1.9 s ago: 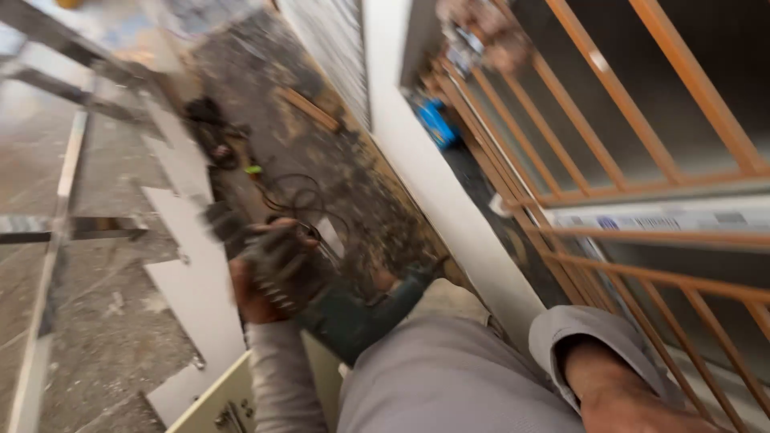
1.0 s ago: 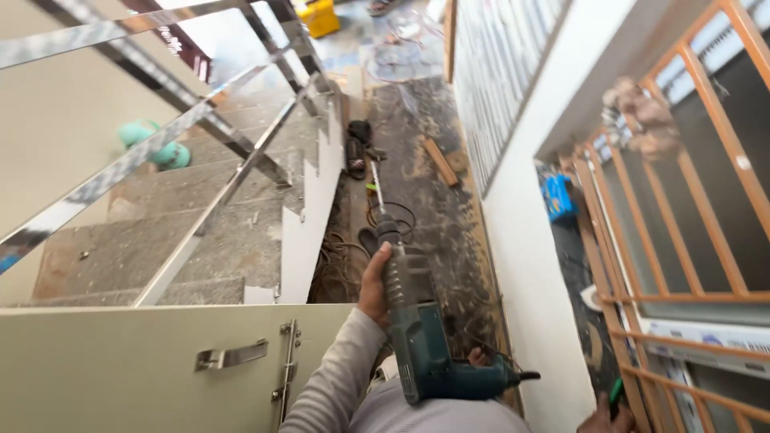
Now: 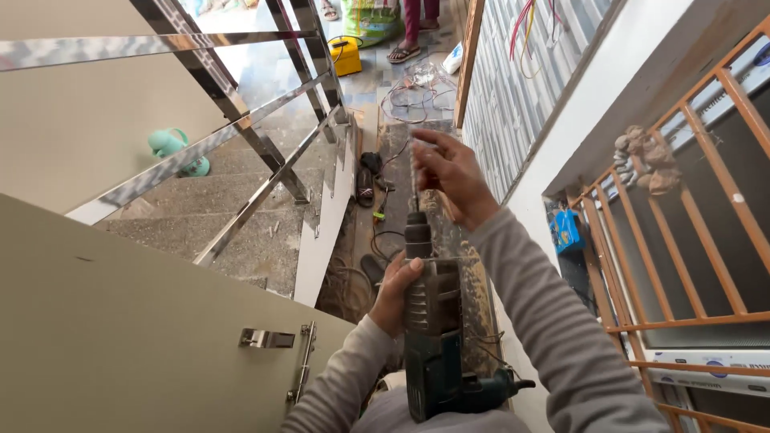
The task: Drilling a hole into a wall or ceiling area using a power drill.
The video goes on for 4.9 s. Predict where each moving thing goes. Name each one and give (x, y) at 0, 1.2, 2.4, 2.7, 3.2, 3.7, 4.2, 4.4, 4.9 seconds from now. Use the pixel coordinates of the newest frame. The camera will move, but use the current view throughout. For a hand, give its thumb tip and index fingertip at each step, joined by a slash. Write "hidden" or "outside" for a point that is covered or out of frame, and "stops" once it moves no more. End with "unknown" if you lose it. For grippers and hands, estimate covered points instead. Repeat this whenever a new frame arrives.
teal and grey rotary hammer drill: (433, 331) (440, 330) (441, 327) (442, 323) (457, 304) (475, 321) (470, 337) (477, 351) (454, 349)
thin steel drill bit: (415, 178) (426, 175) (436, 175) (437, 172) (405, 164) (456, 175) (456, 188) (464, 198) (423, 190)
left hand: (416, 265)/(430, 258) (423, 261)/(435, 257) (433, 259)/(442, 257) (436, 255)/(443, 252) (428, 229)/(440, 233) (452, 229)/(469, 243) (440, 229)/(472, 237) (451, 245)/(480, 255) (419, 255)/(446, 260)
right hand: (416, 149)/(412, 134) (441, 161)/(437, 164) (473, 240)/(473, 233) (486, 330)/(488, 322) (471, 387)/(497, 312) (479, 396)/(512, 337) (523, 380)/(517, 358) (501, 253)/(494, 230) (418, 211)/(410, 204)

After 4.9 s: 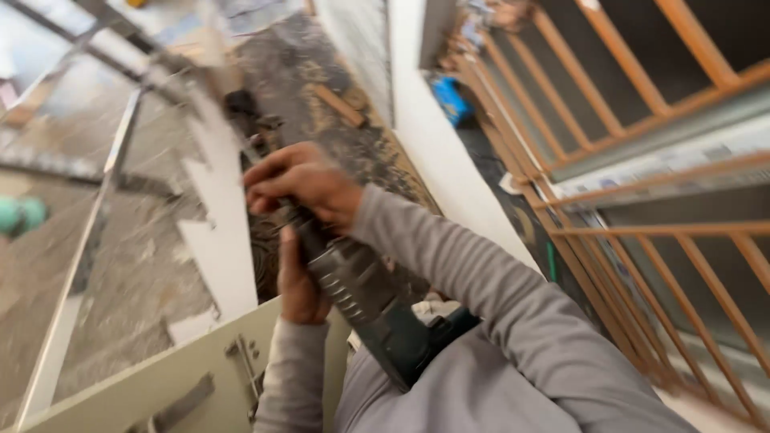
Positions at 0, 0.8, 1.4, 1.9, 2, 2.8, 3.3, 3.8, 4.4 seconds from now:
teal and grey rotary hammer drill: (371, 307) (350, 290) (307, 274) (340, 266) (349, 264) (278, 217) (143, 153) (214, 142) outside
thin steel drill bit: (249, 156) (551, 281) (575, 296) (577, 300) (577, 300) hidden hidden hidden hidden
left hand: (289, 231)/(324, 218) (292, 215)/(307, 217) (258, 198)/(274, 205) unknown
right hand: (258, 186)/(244, 180) (547, 303)/(540, 295) (564, 324)/(571, 308) (522, 316)/(525, 304) (519, 316)/(520, 305) (380, 166)/(373, 170) (278, 114)/(286, 124) (243, 61)/(244, 62) outside/(200, 1)

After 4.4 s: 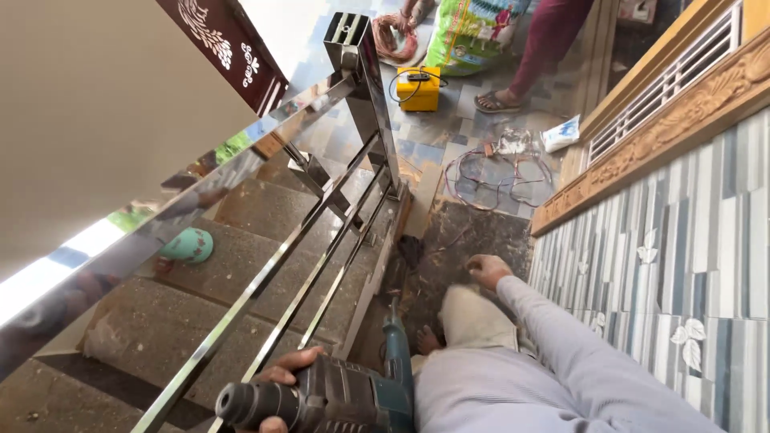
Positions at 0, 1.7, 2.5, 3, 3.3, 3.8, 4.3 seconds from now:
teal and grey rotary hammer drill: (355, 399) (405, 280) (455, 33) (456, 39) (456, 55) (452, 68) (453, 76)
left hand: (273, 402)/(280, 366) (268, 258)/(295, 252) (464, 10)/(440, 21) (462, 18)/(437, 28) (449, 34)/(423, 48) (437, 45)/(413, 62) (431, 53)/(410, 71)
right hand: (468, 268)/(465, 260) outside (471, 52)/(467, 55) (501, 127)/(501, 127) (507, 134)/(505, 133) stops

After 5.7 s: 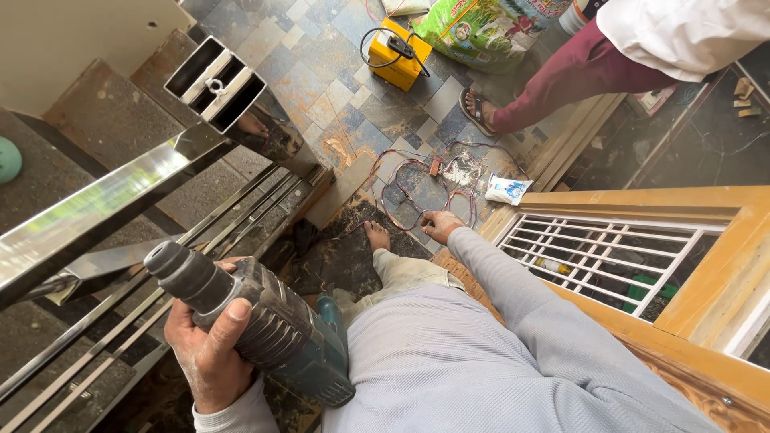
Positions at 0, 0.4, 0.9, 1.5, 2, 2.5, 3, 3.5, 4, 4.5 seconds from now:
teal and grey rotary hammer drill: (279, 331) (266, 333) (256, 339) (251, 342) (252, 344) (252, 343) (248, 347) (243, 355) (253, 355) (292, 324)
left hand: (240, 303)/(230, 268) (225, 308)/(218, 272) (206, 318)/(203, 283) (199, 323)/(197, 289) (200, 326)/(198, 291) (203, 325)/(198, 292) (193, 327)/(189, 295) (176, 341)/(179, 308) (186, 340)/(188, 304) (230, 303)/(226, 281)

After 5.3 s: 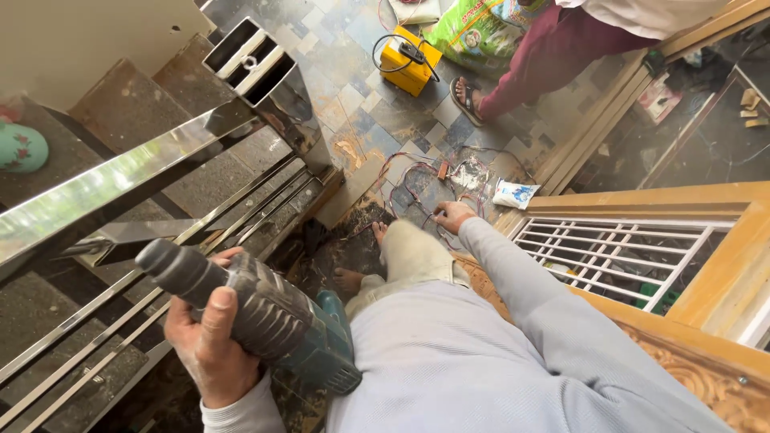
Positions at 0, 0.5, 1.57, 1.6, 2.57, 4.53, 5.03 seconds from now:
teal and grey rotary hammer drill: (274, 319) (275, 317) (317, 280) (317, 282) (272, 311) hidden hidden
left hand: (221, 289)/(222, 263) (215, 287)/(208, 263) (258, 253)/(249, 241) (258, 254)/(249, 242) (192, 340)/(184, 304) unknown
right hand: (434, 219)/(435, 213) (425, 182)/(422, 165) (259, 130)/(238, 59) (261, 133)/(240, 61) (377, 307)/(320, 263) outside outside

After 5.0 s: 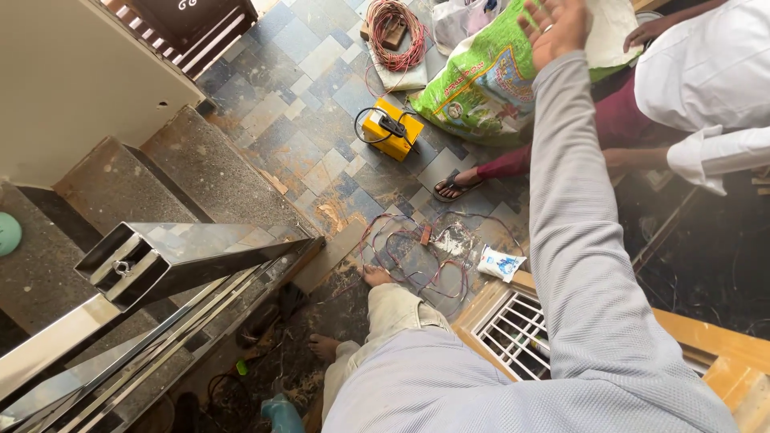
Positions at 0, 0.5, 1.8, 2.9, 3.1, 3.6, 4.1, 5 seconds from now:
right hand: outside (524, 36)/(502, 30) outside outside outside outside outside outside

